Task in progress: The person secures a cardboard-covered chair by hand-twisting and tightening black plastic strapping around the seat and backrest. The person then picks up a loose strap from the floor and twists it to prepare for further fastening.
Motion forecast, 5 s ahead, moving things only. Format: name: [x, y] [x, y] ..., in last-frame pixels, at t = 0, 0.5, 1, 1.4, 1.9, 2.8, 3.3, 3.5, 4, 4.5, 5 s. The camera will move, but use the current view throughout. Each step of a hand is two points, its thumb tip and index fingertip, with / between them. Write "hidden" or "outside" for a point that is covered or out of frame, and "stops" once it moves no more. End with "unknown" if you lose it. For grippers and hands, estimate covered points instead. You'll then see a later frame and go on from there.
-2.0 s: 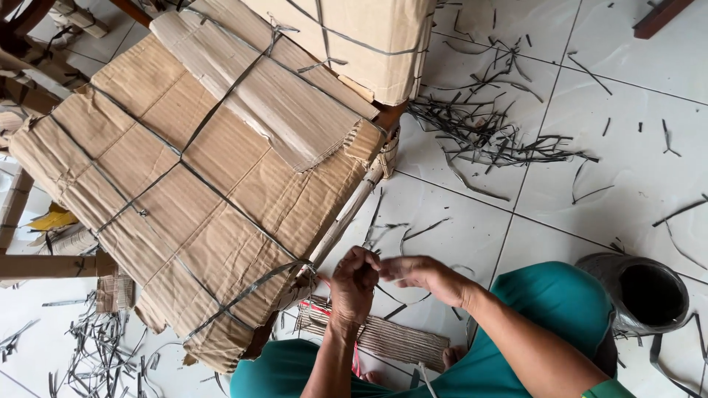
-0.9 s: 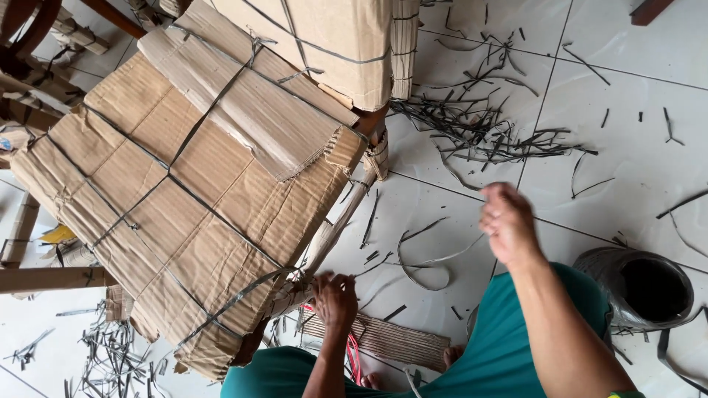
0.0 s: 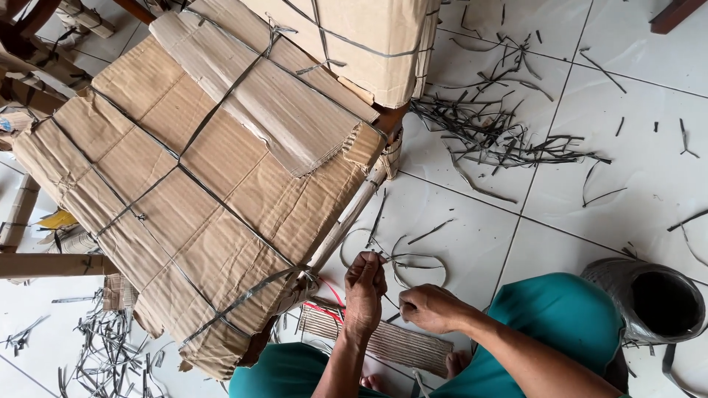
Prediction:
black plastic strap: [389, 261] [394, 263] [397, 275] [393, 267] [395, 265] [395, 268] [394, 272] [394, 272] [392, 270] [386, 265] [387, 264]
left hand: [374, 255]/[383, 266] [388, 257]/[396, 265] [392, 263]/[402, 272] [387, 261]/[401, 267] [395, 269]/[407, 271] [386, 261]/[398, 257] [393, 268]/[402, 261] [391, 265]/[402, 267] [403, 272]/[406, 277] [377, 257]/[400, 285] [379, 258]/[385, 290]
right hand: [406, 305]/[410, 312] [417, 247]/[401, 261] [410, 265]/[409, 279] [412, 266]/[395, 255] [415, 255]/[403, 257] [407, 266]/[403, 270] [393, 271]/[388, 271] [400, 270]/[397, 268] [397, 265]/[392, 267] [398, 263]/[391, 263] [389, 276]/[385, 258]

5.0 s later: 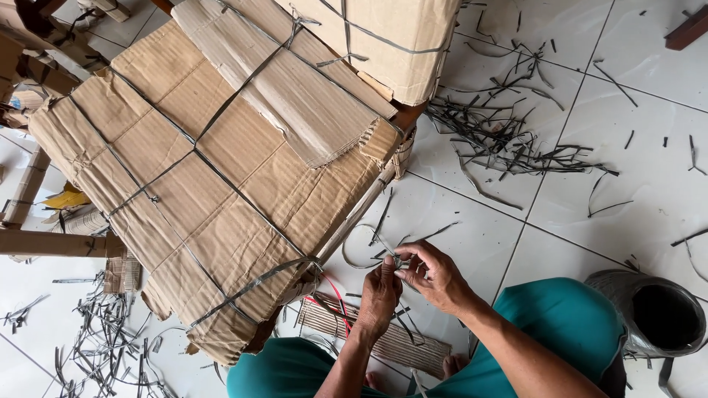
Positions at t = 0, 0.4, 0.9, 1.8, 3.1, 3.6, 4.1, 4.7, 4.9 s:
left hand: [389, 254]/[393, 287] [396, 258]/[400, 285] [400, 266]/[400, 284] [398, 266]/[399, 269] [409, 273]/[403, 268] [411, 269]/[404, 269] [402, 263]/[405, 267] [401, 267]/[408, 264] [409, 266]/[406, 266]
right hand: [398, 273]/[395, 255] [408, 266]/[408, 267] [402, 272]/[391, 254] [416, 261]/[403, 256] [409, 263]/[404, 264] [408, 266]/[404, 256] [413, 265]/[402, 259] [411, 256]/[410, 259] [409, 258]/[407, 261]

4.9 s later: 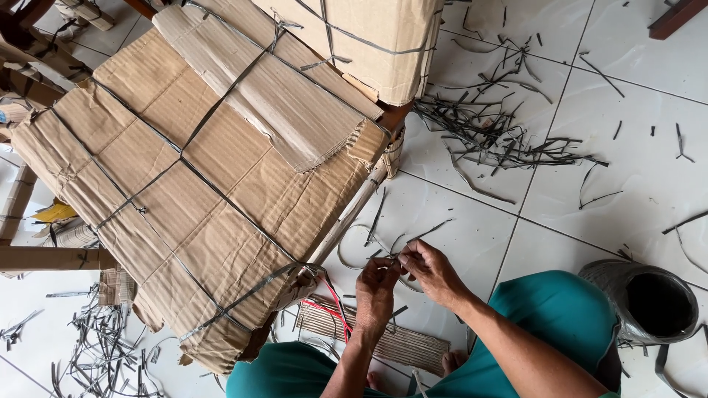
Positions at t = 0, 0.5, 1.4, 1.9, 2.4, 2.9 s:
black plastic strap: [395, 260] [393, 261] [394, 260] [396, 258] [418, 251] [422, 205]
left hand: [401, 265]/[399, 265] [401, 269]/[402, 268] [377, 269]/[371, 261] [377, 279]/[377, 263] [386, 277]/[384, 282] [152, 307]/[148, 309]
right hand: [401, 257]/[400, 260] [406, 260]/[394, 258] [411, 261]/[421, 269] [428, 248]/[436, 261] [479, 201]/[471, 220] [495, 196]/[486, 209]

